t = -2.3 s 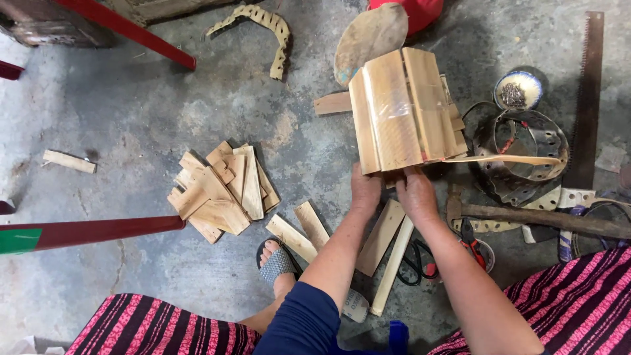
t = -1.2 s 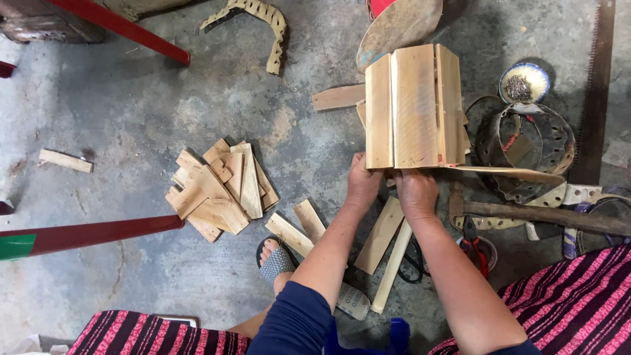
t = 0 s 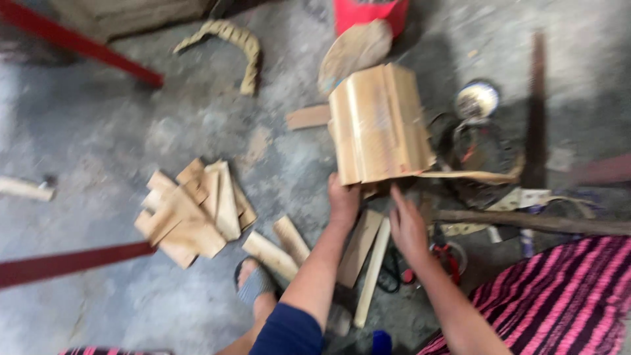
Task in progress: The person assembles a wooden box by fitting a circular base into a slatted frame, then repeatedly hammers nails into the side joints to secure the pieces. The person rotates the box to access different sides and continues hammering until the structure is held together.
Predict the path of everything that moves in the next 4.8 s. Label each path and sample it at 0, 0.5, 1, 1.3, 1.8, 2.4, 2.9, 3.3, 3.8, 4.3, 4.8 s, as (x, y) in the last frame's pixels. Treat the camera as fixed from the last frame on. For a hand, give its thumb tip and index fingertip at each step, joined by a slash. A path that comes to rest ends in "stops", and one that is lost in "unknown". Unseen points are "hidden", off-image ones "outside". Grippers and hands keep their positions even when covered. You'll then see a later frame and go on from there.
slatted wooden box frame: (381, 124) (375, 131) (377, 139) (378, 140) (377, 136) (378, 140) (379, 142) (378, 137) (375, 134) (379, 139) (379, 139)
left hand: (359, 182)/(352, 174) (353, 187)/(352, 182) (358, 187)/(356, 187) (358, 184)/(356, 184) (360, 182)/(356, 184) (361, 184)/(358, 184) (360, 185)/(357, 185) (359, 186)/(355, 183) (356, 187)/(352, 184) (358, 186)/(356, 181) (359, 184)/(358, 183)
right hand: (394, 211)/(394, 190) (521, 147)/(522, 138) (483, 107)/(490, 108) (481, 112)/(483, 110) (485, 110)/(487, 109) (476, 112)/(476, 113) (480, 110)/(477, 111) (490, 116)/(491, 116) (492, 115)/(491, 116) (476, 113)/(475, 107) (477, 109)/(473, 109)

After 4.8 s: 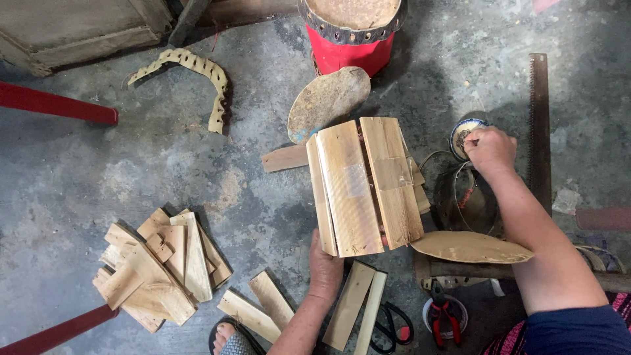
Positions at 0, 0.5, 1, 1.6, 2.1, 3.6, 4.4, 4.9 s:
slatted wooden box frame: (364, 186) (364, 185) (364, 187) (363, 185) (363, 184) (364, 173) (363, 169) (370, 172)
small metal nail: hidden hidden hidden (476, 143) (478, 145) (555, 264) hidden hidden
right hand: (470, 142)/(466, 141) (469, 151)/(469, 146) (473, 135)/(475, 131) (478, 138)/(479, 135) (486, 139)/(484, 134) (565, 272)/(565, 266) (370, 225)/(372, 221) (366, 223)/(372, 222)

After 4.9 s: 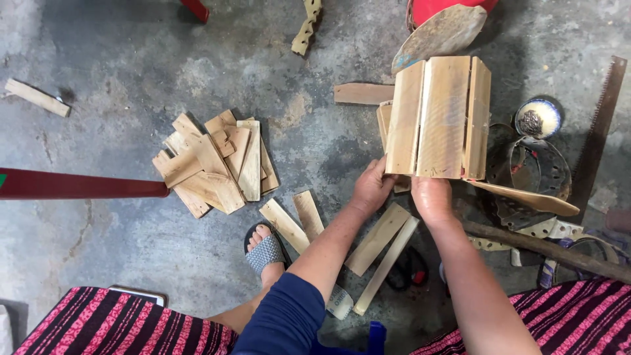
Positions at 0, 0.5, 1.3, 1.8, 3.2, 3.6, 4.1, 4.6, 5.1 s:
left hand: (396, 175)/(394, 161) (401, 193)/(395, 184) (405, 179)/(402, 189) (403, 176)/(397, 185) (401, 176)/(398, 182) (402, 172)/(397, 177) (402, 173)/(397, 178) stops
right hand: (416, 167)/(420, 169) (416, 169)/(420, 174) (416, 170)/(418, 177) (415, 175)/(415, 176) (418, 179)/(412, 173) (415, 177)/(413, 167) (416, 180)/(412, 170) (409, 183)/(407, 175) (475, 236)/(475, 218)

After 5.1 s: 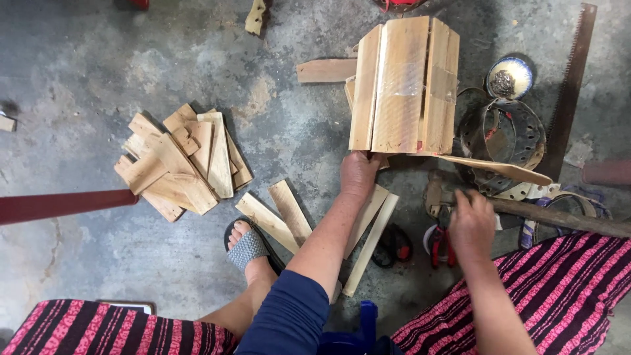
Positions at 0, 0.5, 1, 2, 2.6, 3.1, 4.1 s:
claw hammer with wooden handle: (513, 207) (517, 211) (469, 231) (419, 204) stops
left hand: (378, 155)/(371, 164) (379, 154)/(372, 162) (382, 152)/(376, 153) (379, 156)/(375, 161) (378, 153)/(380, 154) (378, 155)/(382, 145) (377, 156)/(383, 147)
right hand: (455, 209)/(453, 191) (458, 210)/(468, 199) (440, 218)/(446, 195) (398, 186)/(407, 173) (398, 181)/(406, 177) (400, 177)/(405, 180) (401, 179)/(405, 183)

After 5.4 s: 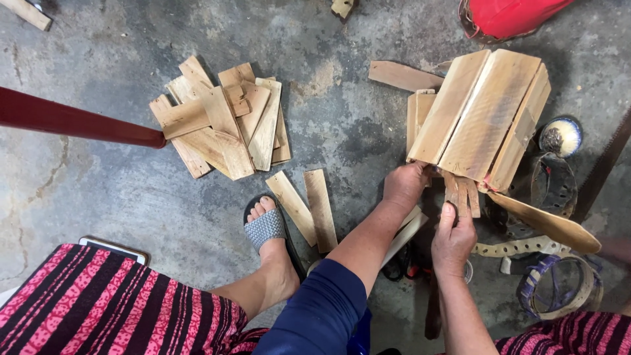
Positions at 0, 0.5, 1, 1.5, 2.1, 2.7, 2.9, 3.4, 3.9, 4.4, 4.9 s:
claw hammer with wooden handle: (455, 225) (456, 227) (456, 227) (456, 225) (458, 244) (469, 252) (478, 260) (514, 235) (501, 213) (493, 200) (500, 203)
left hand: (424, 172)/(431, 166) (422, 174)/(431, 165) (423, 175)/(432, 165) (422, 174)/(431, 165) (424, 178)/(430, 169) (427, 173)/(430, 166) (425, 174)/(428, 167) (419, 173)/(427, 163) (413, 170)/(409, 172) (415, 173)/(417, 159) (432, 194)/(432, 190)
right hand: (450, 202)/(449, 207) (448, 203)/(452, 203) (449, 204)/(452, 201) (450, 203)/(452, 201) (451, 220)/(449, 226) (465, 232)/(462, 233) (479, 242)/(468, 245) (480, 202)/(481, 208) (467, 184)/(469, 191) (459, 177)/(465, 185) (462, 179)/(468, 185)

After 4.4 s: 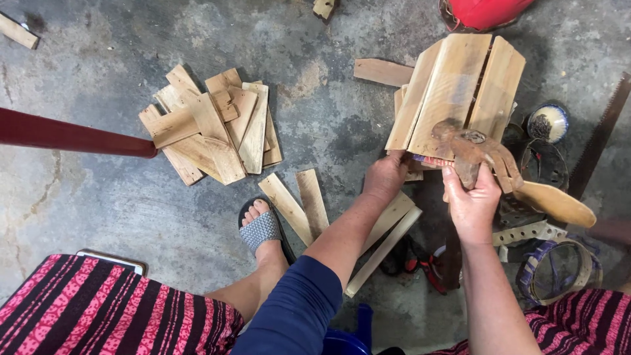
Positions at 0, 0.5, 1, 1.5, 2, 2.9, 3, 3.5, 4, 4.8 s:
slatted wooden box frame: (456, 99) (456, 99) (462, 98) (468, 111) (459, 95) (456, 89) (458, 90) (459, 101) stops
claw hammer with wooden handle: (467, 182) (476, 185) (498, 181) (561, 220) (483, 239) (468, 247) stops
left hand: (406, 166)/(406, 153) (423, 187)/(423, 182) (405, 159)/(384, 120) (404, 148)/(401, 123) (404, 146)/(399, 128) (408, 141)/(401, 129) (408, 144)/(402, 130) (408, 149)/(401, 131) (408, 149)/(401, 129) (407, 154)/(398, 127)
right hand: (447, 167)/(453, 175) (450, 169)/(456, 175) (456, 170)/(461, 173) (446, 190)/(470, 183) (424, 225)/(440, 216) (478, 164)/(481, 149) (460, 165)/(456, 157) (426, 183)/(424, 164) (418, 182)/(428, 163) (419, 182)/(432, 166)

